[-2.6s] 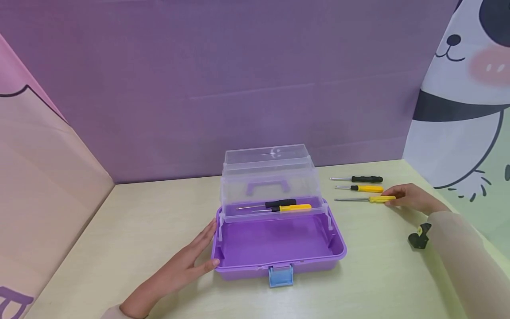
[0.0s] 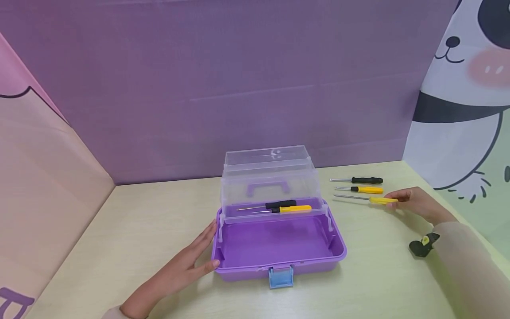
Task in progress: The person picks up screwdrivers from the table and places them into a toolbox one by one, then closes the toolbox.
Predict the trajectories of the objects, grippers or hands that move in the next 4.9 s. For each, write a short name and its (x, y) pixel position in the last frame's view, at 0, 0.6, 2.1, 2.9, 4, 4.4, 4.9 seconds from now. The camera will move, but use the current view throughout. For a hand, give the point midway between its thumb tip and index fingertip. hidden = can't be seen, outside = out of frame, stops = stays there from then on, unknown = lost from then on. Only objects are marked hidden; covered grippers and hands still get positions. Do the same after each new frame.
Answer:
long screwdriver with all-yellow handle: (372, 199) (371, 192) (370, 191) (362, 189) (351, 188) (343, 190) (334, 191)
right hand: (374, 201) (374, 196) (374, 194) (369, 192) (358, 190) (350, 190) (342, 190)

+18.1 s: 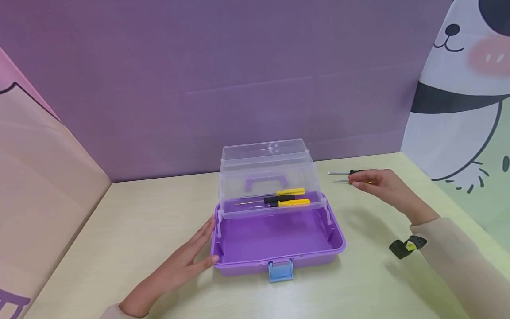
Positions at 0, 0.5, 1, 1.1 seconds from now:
right hand: (341, 182) (346, 179) (349, 175) (350, 175)

